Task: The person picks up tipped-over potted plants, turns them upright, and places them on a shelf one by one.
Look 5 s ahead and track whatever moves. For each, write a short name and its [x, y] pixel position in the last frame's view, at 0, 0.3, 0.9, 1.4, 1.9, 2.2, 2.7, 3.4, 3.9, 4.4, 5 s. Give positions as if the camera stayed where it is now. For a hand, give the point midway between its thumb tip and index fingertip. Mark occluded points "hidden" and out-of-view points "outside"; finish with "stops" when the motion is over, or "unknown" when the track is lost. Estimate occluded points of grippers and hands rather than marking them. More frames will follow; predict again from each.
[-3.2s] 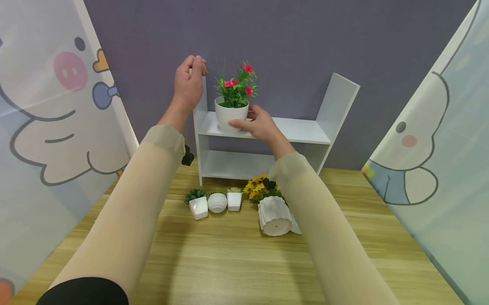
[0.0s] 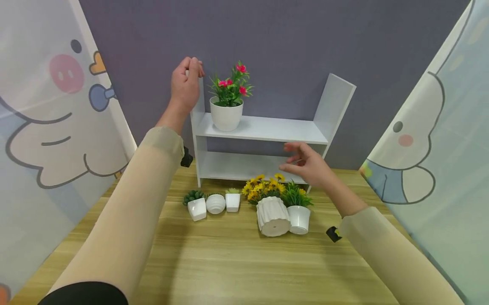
small smooth white pot with yellow flowers and green leaves: [297, 208] [297, 208] [297, 208] [297, 208] [298, 208] [299, 208] [298, 208] [306, 208] [306, 206] [307, 204] [308, 202]
right hand: [285, 156] [301, 184] [310, 219] [309, 223] [312, 221] [311, 221] [305, 221] [314, 224] [313, 222] [313, 221] [312, 216]

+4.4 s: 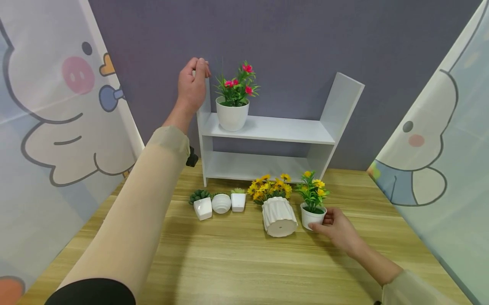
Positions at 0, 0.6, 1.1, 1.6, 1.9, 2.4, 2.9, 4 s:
small smooth white pot with yellow flowers and green leaves: [313, 204] [314, 203] [314, 202] [314, 202] [314, 201] [316, 179] [300, 156] [284, 110]
right hand: [320, 222] [318, 217] [313, 217] [317, 215] [317, 213] [315, 194] [300, 175] [287, 134]

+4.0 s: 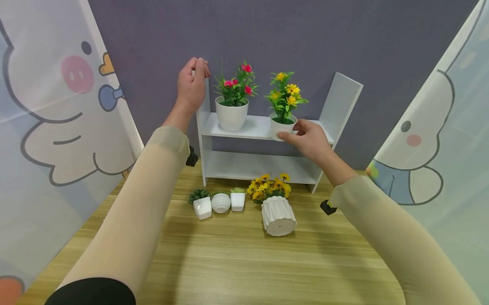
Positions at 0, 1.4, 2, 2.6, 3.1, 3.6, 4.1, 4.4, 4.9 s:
small smooth white pot with yellow flowers and green leaves: [283, 110] [275, 106] stops
right hand: [287, 134] [277, 126] [277, 125] [278, 126] [294, 137] [300, 187] [295, 214] stops

